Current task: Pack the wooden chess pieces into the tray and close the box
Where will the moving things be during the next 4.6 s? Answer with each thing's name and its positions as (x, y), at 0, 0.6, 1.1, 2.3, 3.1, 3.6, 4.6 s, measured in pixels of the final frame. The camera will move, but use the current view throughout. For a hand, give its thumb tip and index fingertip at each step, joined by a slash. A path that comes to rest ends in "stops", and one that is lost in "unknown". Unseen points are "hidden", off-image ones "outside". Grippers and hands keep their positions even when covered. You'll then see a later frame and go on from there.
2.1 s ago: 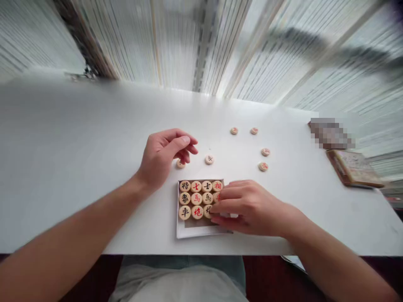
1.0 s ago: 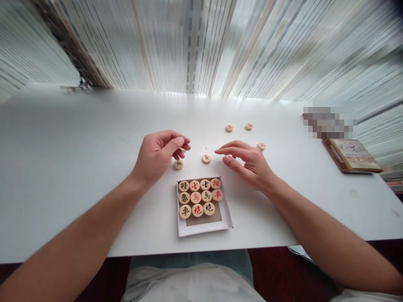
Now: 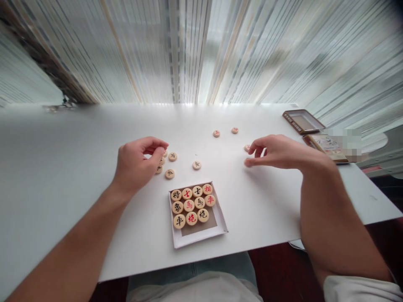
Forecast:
red soldier (兵) wooden chess piece: (247, 163) (217, 163) (204, 164) hidden hidden hidden (211, 188)
white cardboard box tray: (196, 214) (196, 214) (196, 214) (197, 212) (198, 200) (201, 205) (201, 205)
left hand: (162, 149)/(167, 148) (166, 151)/(174, 151) (187, 165)/(191, 167) (171, 192)/(172, 201) (174, 180)/(177, 186) (174, 176)/(175, 182) (213, 190)/(215, 193)
right hand: (245, 164)/(251, 160) (213, 167)/(220, 164) (202, 170)/(201, 157) (211, 182)/(212, 188) (212, 171)/(212, 177) (220, 164)/(214, 168) (207, 201)/(203, 172)

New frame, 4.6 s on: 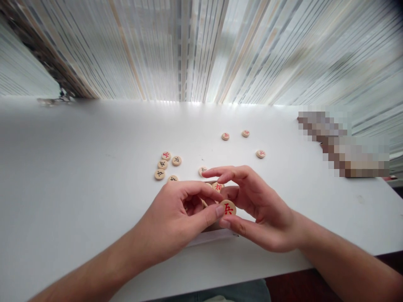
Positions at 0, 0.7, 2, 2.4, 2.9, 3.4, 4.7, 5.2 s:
red soldier (兵) wooden chess piece: (227, 210) (218, 197) (220, 194) (223, 195) (221, 197) (226, 198) (220, 191) (221, 188)
left hand: (227, 209)/(228, 211) (229, 210)/(225, 197) (228, 198)/(226, 182) (229, 203)/(231, 181) (230, 209)/(235, 183) (229, 207)/(236, 188) (221, 197)/(223, 185) (226, 201)/(222, 182)
right hand: (221, 223)/(218, 188) (214, 206)/(219, 199) (217, 208)/(215, 195) (215, 220)/(219, 196) (218, 204)/(221, 201) (217, 219)/(227, 202) (216, 206)/(219, 197) (222, 199)/(217, 184)

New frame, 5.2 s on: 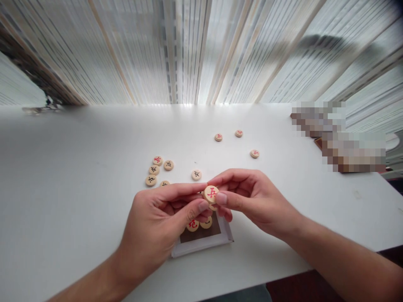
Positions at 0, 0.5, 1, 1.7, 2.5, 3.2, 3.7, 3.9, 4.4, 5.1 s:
red soldier (兵) wooden chess piece: (211, 194) (209, 194) (210, 195) (211, 193) (214, 200) (213, 199) (211, 199) (211, 199) (210, 199) (215, 203)
left hand: (217, 207)/(212, 187) (218, 204)/(215, 182) (219, 203)/(222, 181) (211, 193)/(210, 183) (216, 207)/(223, 192) (224, 220)/(230, 205) (218, 207)/(217, 190) (218, 197)/(215, 191) (218, 211)/(212, 189) (200, 184)/(201, 186)
right hand: (211, 207)/(207, 190) (216, 190)/(207, 187) (214, 195)/(213, 188) (209, 201)/(214, 198) (211, 213)/(220, 212) (208, 231)/(222, 216) (210, 223)/(209, 206) (209, 210)/(202, 196) (211, 208)/(203, 194) (220, 209)/(215, 208)

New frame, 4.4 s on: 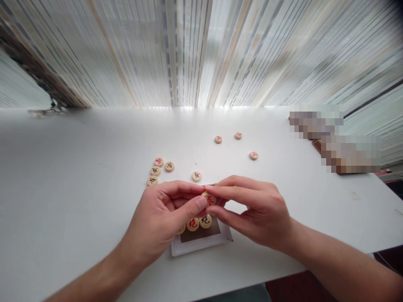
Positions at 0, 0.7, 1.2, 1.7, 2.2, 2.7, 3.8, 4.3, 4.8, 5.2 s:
red soldier (兵) wooden chess piece: (209, 200) (214, 204) (224, 227) (218, 228) (218, 224) (216, 219) stops
red soldier (兵) wooden chess piece: (253, 155) (253, 155) (253, 155) (253, 155) (253, 155) (253, 155) (225, 170) (193, 184) (197, 189) (200, 190)
left hand: (217, 210)/(212, 190) (200, 185)/(201, 187) (196, 186)/(200, 186) (197, 188)/(201, 188) (197, 188)/(201, 189) (197, 187)/(199, 188) (182, 179)/(191, 179) (200, 190)/(198, 183) (206, 196)/(208, 179) (210, 195)/(210, 182)
right hand: (210, 208)/(202, 194) (219, 210)/(214, 208) (230, 225)/(224, 233) (223, 228)/(226, 235) (222, 229)/(226, 234) (220, 223)/(224, 231) (222, 172)/(221, 170) (197, 188)/(197, 174) (201, 187)/(195, 177) (201, 191)/(197, 180)

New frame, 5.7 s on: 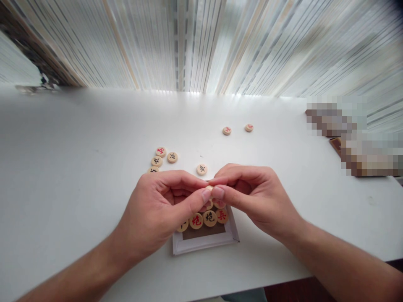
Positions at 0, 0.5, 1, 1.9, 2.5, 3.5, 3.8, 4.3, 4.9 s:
red soldier (兵) wooden chess piece: (210, 192) (211, 189) (212, 185) (217, 191) (220, 196) (225, 195) (226, 196) stops
left hand: (222, 202)/(218, 190) (218, 190)/(217, 175) (215, 185)/(215, 173) (212, 201)/(222, 181) (212, 206)/(230, 189) (211, 204)/(231, 193) (214, 204)/(232, 191) (216, 208)/(230, 193) (212, 209)/(228, 191)
right hand: (209, 205)/(213, 190) (210, 191)/(206, 176) (212, 189)/(206, 172) (208, 216)/(208, 187) (214, 197)/(212, 198) (210, 218)/(221, 201) (210, 222)/(222, 200) (213, 210)/(221, 203) (212, 232)/(220, 201)

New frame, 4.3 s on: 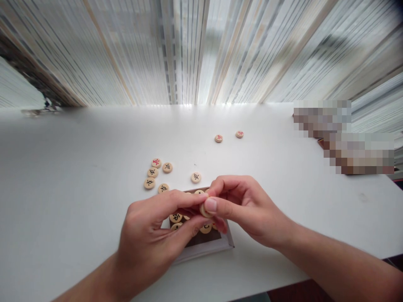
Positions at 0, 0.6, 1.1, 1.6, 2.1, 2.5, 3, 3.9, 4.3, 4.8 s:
red soldier (兵) wooden chess piece: (207, 208) (209, 206) (203, 197) (202, 193) stops
left hand: (207, 216)/(216, 201) (204, 217)/(214, 200) (203, 209)/(207, 189) (201, 201)/(205, 191) (201, 200)/(199, 185) (210, 210)/(202, 184) (205, 197)/(207, 181) (202, 198)/(214, 186) (198, 190)/(206, 184) (206, 201)/(207, 183)
right hand: (200, 218)/(210, 210) (200, 238)/(209, 209) (200, 208)/(195, 192) (198, 212)/(198, 195) (200, 210)/(197, 183) (200, 206)/(197, 183) (204, 199)/(201, 179) (201, 204)/(201, 191) (198, 209)/(205, 194) (203, 201)/(203, 190)

